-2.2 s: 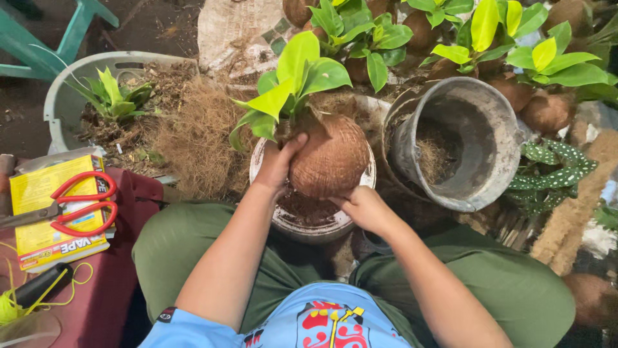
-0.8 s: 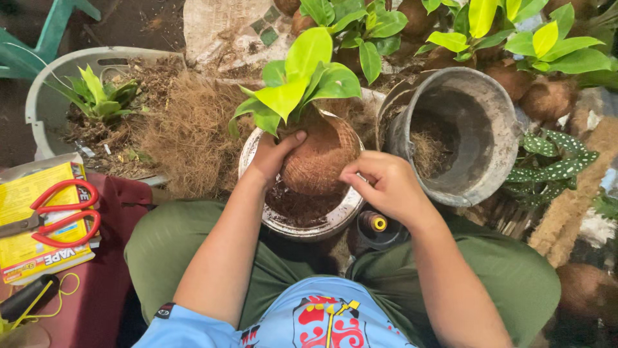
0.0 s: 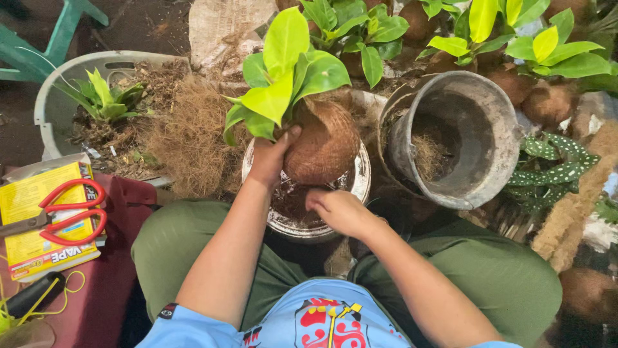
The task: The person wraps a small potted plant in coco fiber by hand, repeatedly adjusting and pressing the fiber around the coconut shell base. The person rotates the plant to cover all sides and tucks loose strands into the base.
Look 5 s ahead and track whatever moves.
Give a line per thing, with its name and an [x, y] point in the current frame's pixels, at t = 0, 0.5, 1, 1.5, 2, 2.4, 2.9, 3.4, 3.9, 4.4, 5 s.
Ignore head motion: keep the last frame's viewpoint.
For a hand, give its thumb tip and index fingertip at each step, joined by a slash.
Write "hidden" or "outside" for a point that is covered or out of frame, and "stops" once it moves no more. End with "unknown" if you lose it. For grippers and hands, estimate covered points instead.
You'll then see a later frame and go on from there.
leafy plant in coco fiber ball: [319, 137] [326, 170] [310, 129] [333, 173] [343, 167] [348, 176] [335, 172] [317, 147] [331, 178] [319, 147] [332, 176]
left hand: [296, 131]/[283, 113] [322, 156]/[305, 129] [277, 119]/[283, 116] [328, 162]/[313, 136] [318, 148]/[312, 130] [321, 186]/[323, 136] [311, 147]/[317, 138] [303, 131]/[289, 113] [323, 161]/[321, 139] [290, 123]/[298, 126] [327, 157]/[322, 131]
right hand: [313, 204]/[310, 202] [356, 145]/[355, 139] [316, 192]/[310, 188] [373, 133]/[371, 128] [357, 152]/[345, 152] [354, 158]/[340, 159] [345, 170]/[328, 171] [322, 200]/[318, 202] [359, 146]/[355, 141] [324, 197]/[321, 190] [365, 137]/[361, 132]

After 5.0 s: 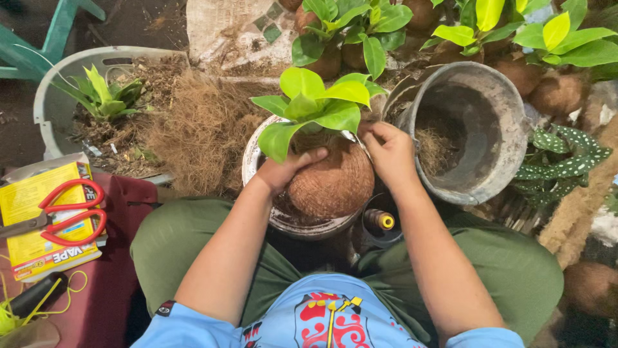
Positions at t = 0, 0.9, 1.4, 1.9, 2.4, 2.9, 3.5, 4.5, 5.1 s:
leafy plant in coco fiber ball: [330, 172] [315, 171] [327, 166] [321, 152] [337, 185] [318, 144] [336, 176] [331, 167] [317, 139]
left hand: [324, 153]/[320, 128] [321, 144]/[314, 120] [305, 140]/[313, 123] [316, 136]/[308, 117] [331, 170]/[335, 141] [308, 125]/[296, 107] [328, 160]/[325, 127] [331, 153]/[328, 127] [290, 117]/[286, 113]
right hand: [363, 133]/[359, 127] [338, 166]/[339, 163] [347, 159]/[346, 150] [322, 193]/[321, 189] [375, 140]/[377, 139] [306, 210]/[305, 207] [373, 137]/[373, 135] [377, 132]/[377, 128] [316, 203]/[312, 201]

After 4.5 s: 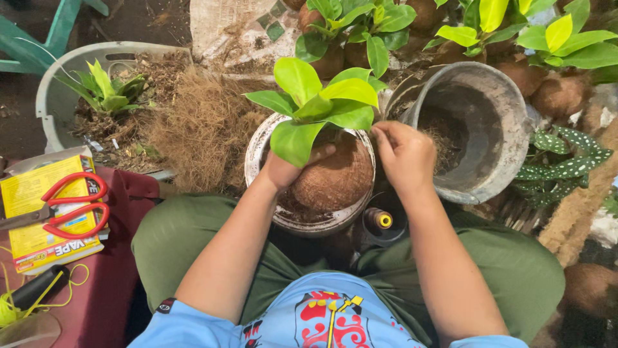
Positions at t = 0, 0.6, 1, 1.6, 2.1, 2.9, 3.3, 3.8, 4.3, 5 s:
leafy plant in coco fiber ball: [330, 166] [317, 138] [318, 165] [332, 159] [323, 152] [330, 174] [336, 179] [337, 164] [318, 139] [329, 161]
left hand: [331, 152]/[328, 125] [290, 115]/[286, 111] [328, 142]/[320, 124] [307, 132]/[312, 121] [318, 131]/[305, 113] [328, 153]/[311, 133] [337, 167]/[327, 138] [312, 142]/[328, 133] [296, 120]/[294, 113] [320, 136]/[320, 130]
right hand: [377, 131]/[377, 127] [316, 202]/[312, 199] [334, 172]/[336, 169] [359, 149]/[358, 143] [322, 192]/[324, 189] [360, 137]/[357, 137] [359, 140]/[355, 131] [361, 140]/[355, 137] [325, 199]/[325, 195] [357, 148]/[358, 145]

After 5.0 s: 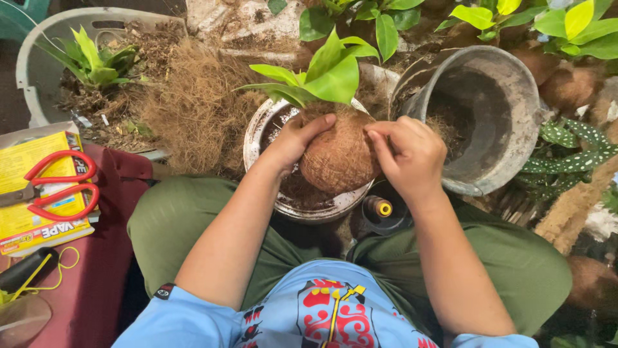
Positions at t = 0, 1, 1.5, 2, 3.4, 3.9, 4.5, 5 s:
leafy plant in coco fiber ball: [338, 145] [329, 121] [336, 142] [339, 145] [335, 130] [346, 155] [328, 117] [333, 136]
left hand: [330, 119]/[329, 112] [311, 99]/[306, 86] [329, 118]/[324, 107] [332, 123]/[328, 110] [324, 109]/[315, 96] [341, 135]/[336, 118] [297, 95]/[303, 95] [326, 116]/[316, 104]
right hand: [372, 132]/[373, 129] [336, 178]/[335, 174] [362, 152]/[364, 147] [374, 154]/[374, 155] [327, 183]/[327, 180] [387, 120]/[388, 116] [321, 185]/[314, 181] [355, 150]/[354, 145]

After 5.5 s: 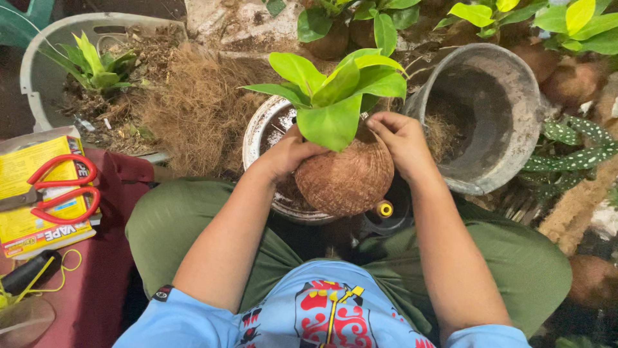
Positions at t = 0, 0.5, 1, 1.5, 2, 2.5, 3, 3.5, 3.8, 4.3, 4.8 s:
leafy plant in coco fiber ball: [344, 165] [335, 127] [334, 160] [342, 141] [325, 121] [342, 165] [328, 122] [327, 145] [337, 157] [336, 125] [331, 151]
left hand: [326, 147]/[327, 122] [315, 114]/[313, 100] [331, 142]/[321, 117] [307, 120]/[317, 99] [307, 102]/[298, 91] [328, 143]/[334, 128] [304, 100]/[303, 90] [333, 123]/[311, 102] [342, 138]/[317, 115] [304, 101]/[313, 97] [339, 129]/[312, 108]
right hand: [370, 123]/[366, 125] [315, 188]/[310, 187] [363, 139]/[365, 133] [359, 131]/[351, 122] [337, 171]/[337, 167] [370, 126]/[366, 128] [317, 184]/[313, 182] [335, 156]/[338, 153] [375, 131]/[379, 127] [339, 164]/[334, 152] [353, 152]/[352, 148]

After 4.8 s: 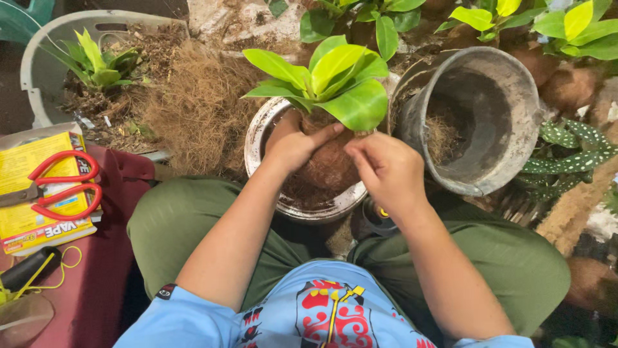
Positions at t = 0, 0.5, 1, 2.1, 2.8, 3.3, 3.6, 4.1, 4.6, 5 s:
leafy plant in coco fiber ball: [331, 153] [338, 159] [347, 154] [352, 172] [324, 113] [330, 156] [329, 156] [332, 151] [343, 163] [333, 124]
left hand: [339, 131]/[312, 109] [340, 139]/[327, 126] [341, 130]/[332, 119] [338, 154]/[334, 140] [307, 106]/[293, 88] [337, 142]/[324, 120] [336, 142]/[321, 112] [332, 136]/[320, 102] [333, 149]/[323, 111] [293, 111]/[311, 102]
right hand: [353, 154]/[352, 150] [370, 130]/[375, 128] [374, 132]/[361, 128] [360, 139]/[344, 142] [323, 181]/[323, 175] [371, 145]/[368, 141] [379, 150]/[376, 149] [382, 144]/[378, 145] [375, 123]/[370, 119] [333, 164]/[329, 152]

